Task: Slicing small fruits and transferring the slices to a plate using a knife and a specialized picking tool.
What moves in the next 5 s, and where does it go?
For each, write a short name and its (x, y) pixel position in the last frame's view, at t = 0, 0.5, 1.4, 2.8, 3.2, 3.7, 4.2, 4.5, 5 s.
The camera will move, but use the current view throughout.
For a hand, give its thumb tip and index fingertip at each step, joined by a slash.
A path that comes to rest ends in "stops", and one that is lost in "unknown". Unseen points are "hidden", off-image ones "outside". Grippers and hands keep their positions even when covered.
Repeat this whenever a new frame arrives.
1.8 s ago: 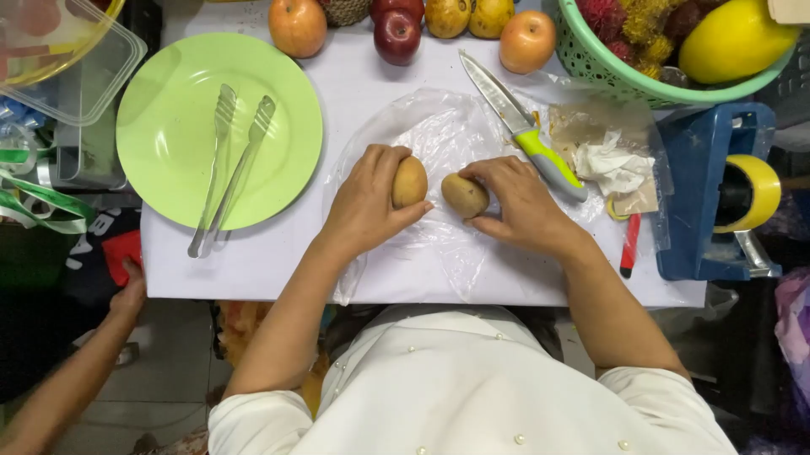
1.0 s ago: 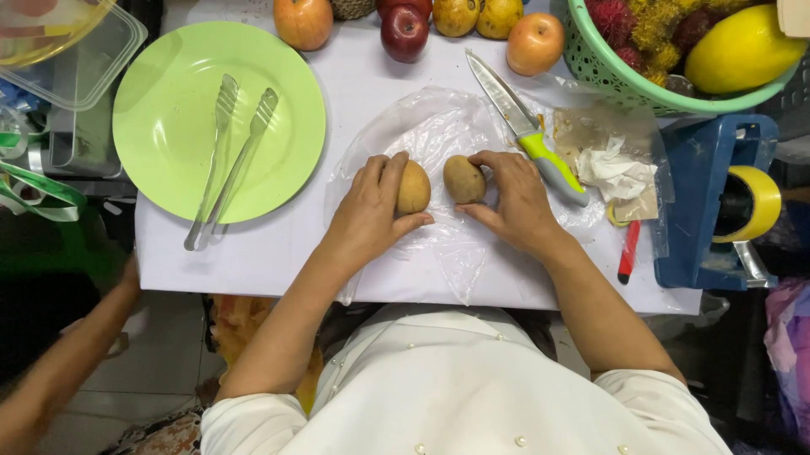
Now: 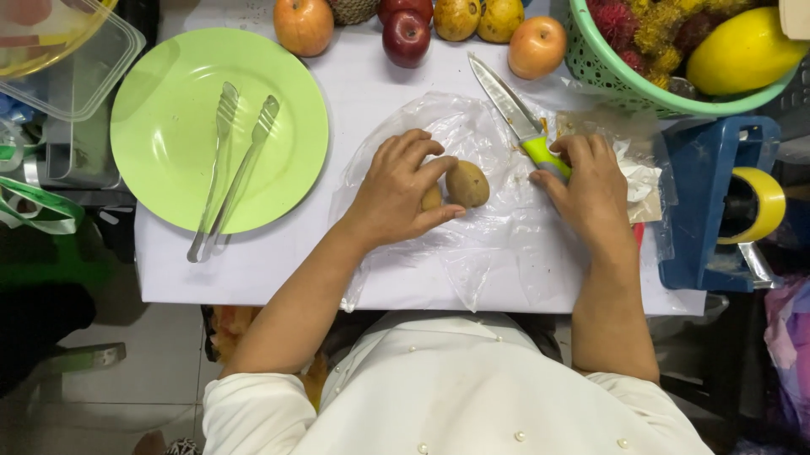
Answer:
kitchen knife with green and gray handle: (530, 136) (560, 138) (536, 194) (518, 216) (513, 205) (513, 210) (501, 206) (499, 205) (506, 206)
brown oval sapodilla fruit: (467, 185) (471, 184) (462, 151) (462, 143) (461, 143) (463, 143) (466, 143) stops
left hand: (466, 211)/(454, 164) (468, 208)/(470, 159) (470, 174)/(455, 133) (472, 162)/(449, 134) (471, 163)/(450, 135) (473, 164)/(450, 135) (473, 165)/(451, 133) (473, 165)/(452, 124) (475, 171)/(456, 129)
right hand: (532, 175)/(557, 150) (572, 165)/(571, 140) (544, 211)/(542, 191) (520, 229)/(526, 214) (515, 219)/(521, 204) (514, 226)/(520, 213) (506, 220)/(511, 213) (504, 221)/(510, 216) (510, 222)/(512, 220)

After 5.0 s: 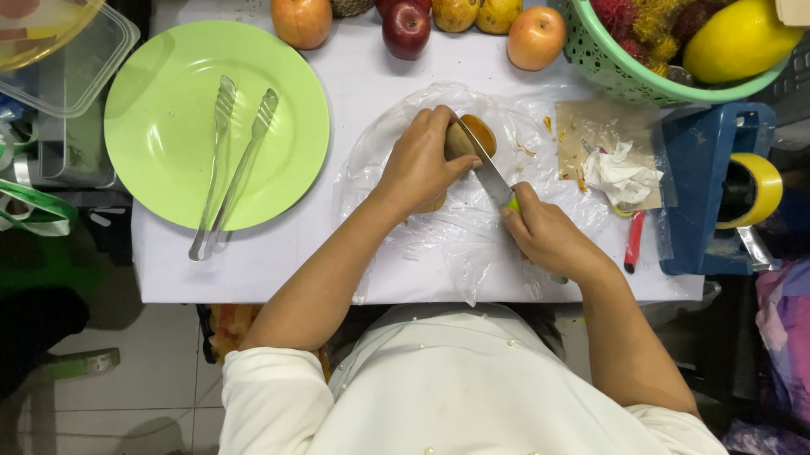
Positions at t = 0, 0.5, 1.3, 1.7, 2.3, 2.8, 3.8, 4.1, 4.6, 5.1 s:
kitchen knife with green and gray handle: (505, 198) (518, 196) (502, 211) (521, 206) (508, 211) (504, 210) (496, 209) (493, 208) (495, 208) (543, 195)
left hand: (474, 164)/(454, 123) (464, 172)/(447, 123) (468, 167)/(447, 121) (461, 166)/(450, 118) (451, 164)/(437, 119) (452, 166)/(437, 122) (448, 165)/(435, 125) stops
right hand: (509, 215)/(511, 213) (522, 213)/(523, 204) (508, 226)/(510, 222) (520, 223)/(526, 212) (508, 227)/(512, 216) (506, 227)/(509, 216) (498, 225)/(503, 219) (496, 226)/(505, 227) (503, 222)/(505, 221) (542, 210)/(550, 203)

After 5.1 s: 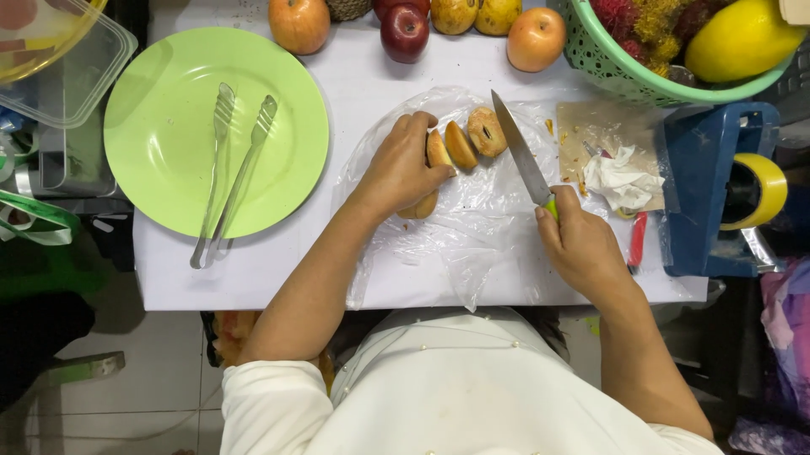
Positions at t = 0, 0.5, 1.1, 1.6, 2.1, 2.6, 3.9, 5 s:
kitchen knife with green and gray handle: (543, 197) (537, 198) (529, 198) (528, 199) (530, 200) (531, 199) (556, 206) (497, 236)
brown oval sapodilla fruit: (459, 144) (461, 143) (460, 144) (462, 145) (463, 144) (484, 136) (464, 143) (464, 143)
yellowish-brown oval sapodilla fruit: (420, 205) (420, 205) (420, 205) (420, 205) (420, 205) (420, 205) (420, 205) (406, 182)
left hand: (443, 172)/(431, 122) (452, 172)/(436, 121) (451, 167)/(437, 122) (448, 153)/(429, 120) (447, 142)/(436, 111) (484, 150)/(474, 117) (451, 134)/(438, 92) (419, 206)/(386, 156)
right hand: (542, 213)/(550, 205) (536, 212)/(545, 206) (530, 212)/(539, 214) (529, 215)/(535, 207) (532, 214)/(536, 204) (532, 213)/(538, 200) (559, 226)/(565, 202) (501, 252)/(504, 236)

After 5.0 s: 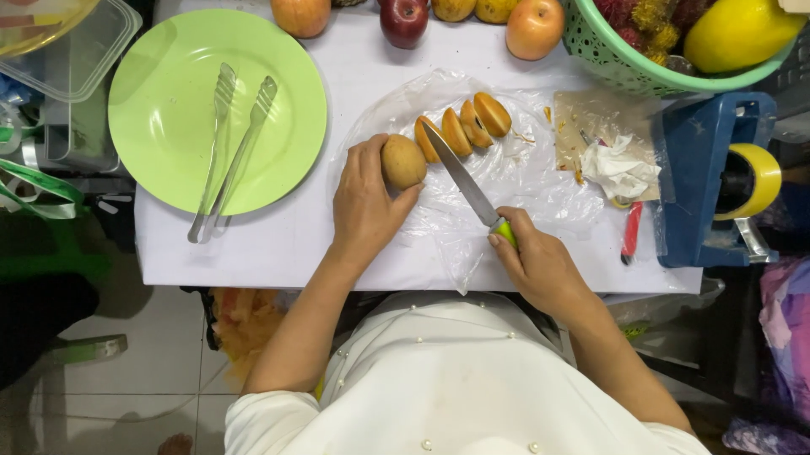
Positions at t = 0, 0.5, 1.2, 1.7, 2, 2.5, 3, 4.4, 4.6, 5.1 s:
kitchen knife with green and gray handle: (492, 220) (473, 223) (472, 224) (471, 220) (472, 219) (462, 218) (458, 217) (463, 232) stops
left hand: (416, 189)/(384, 138) (417, 184)/(388, 139) (421, 177)/(386, 141) (420, 177)/(385, 144) (421, 176)/(386, 143) (420, 176)/(385, 143) (422, 179)/(381, 143) (418, 201)/(376, 153) stops
right hand: (496, 236)/(500, 221) (476, 239)/(481, 223) (471, 237)/(476, 225) (472, 234)/(475, 222) (470, 234)/(475, 221) (462, 230)/(467, 219) (459, 232)/(465, 223) (465, 246)/(470, 238) stops

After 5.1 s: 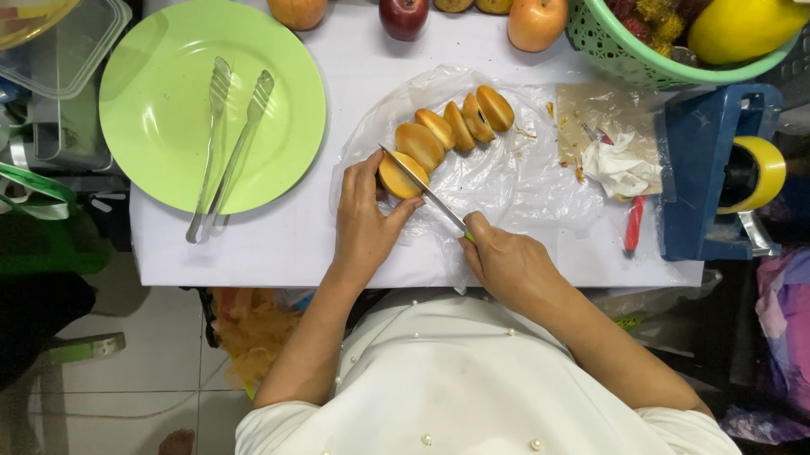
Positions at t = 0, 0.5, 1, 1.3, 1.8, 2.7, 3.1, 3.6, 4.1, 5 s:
kitchen knife with green and gray handle: (463, 229) (456, 226) (460, 222) (467, 231) (461, 237) (450, 235) (454, 246) (506, 267) (550, 236) (559, 228)
yellowish-brown oval sapodilla fruit: (409, 163) (407, 164) (407, 169) (406, 169) (406, 170) (403, 173) (402, 174) (402, 172) (416, 164) (438, 149)
left hand: (420, 201)/(379, 153) (418, 200)/(374, 151) (407, 215)/(371, 168) (404, 213)/(369, 167) (407, 213)/(372, 169) (406, 215)/(374, 171) (403, 213)/(368, 171) (407, 218)/(366, 170) (445, 191)/(393, 129) (437, 168)/(420, 103)
right hand: (468, 245)/(473, 239) (459, 241)/(467, 236) (467, 237)/(471, 230) (472, 251)/(476, 240) (466, 254)/(470, 248) (456, 252)/(464, 247) (457, 262)/(468, 261) (515, 284)/(525, 284) (555, 253)/(572, 263) (564, 244)/(560, 247)

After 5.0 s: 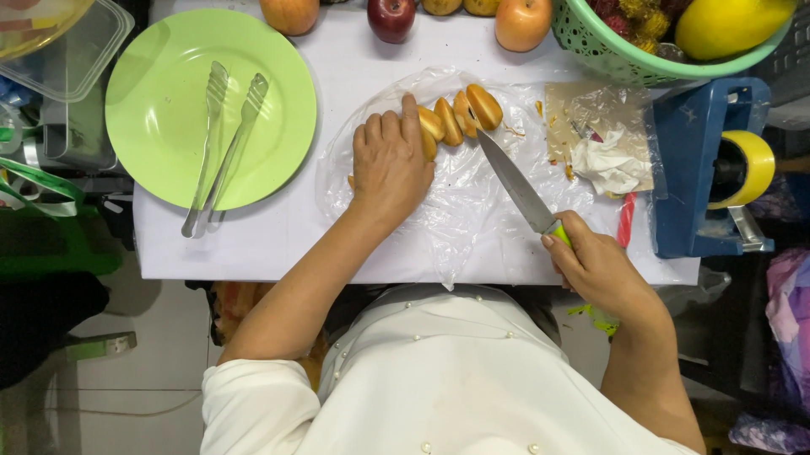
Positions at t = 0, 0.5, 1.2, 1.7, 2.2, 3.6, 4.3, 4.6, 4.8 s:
kitchen knife with green and gray handle: (545, 224) (538, 226) (522, 233) (515, 226) (512, 220) (498, 209) stops
yellowish-brown oval sapodilla fruit: (425, 147) (445, 167) (447, 175) (447, 171) (450, 169) (448, 169) (454, 164) stops
left hand: (426, 166)/(406, 102) (443, 194)/(436, 120) (448, 200)/(430, 136) (460, 197)/(426, 135) (462, 195)/(427, 135) (453, 199)/(424, 146) (477, 209)/(457, 162) (491, 217)/(465, 176) (491, 216)/(464, 176)
right hand: (550, 239)/(548, 243) (543, 243)/(542, 245) (527, 251)/(529, 245) (516, 242)/(524, 233) (516, 235)/(523, 226) (499, 224)/(507, 218) (501, 226)/(508, 217) (502, 227)/(509, 217) (503, 228)/(513, 221)

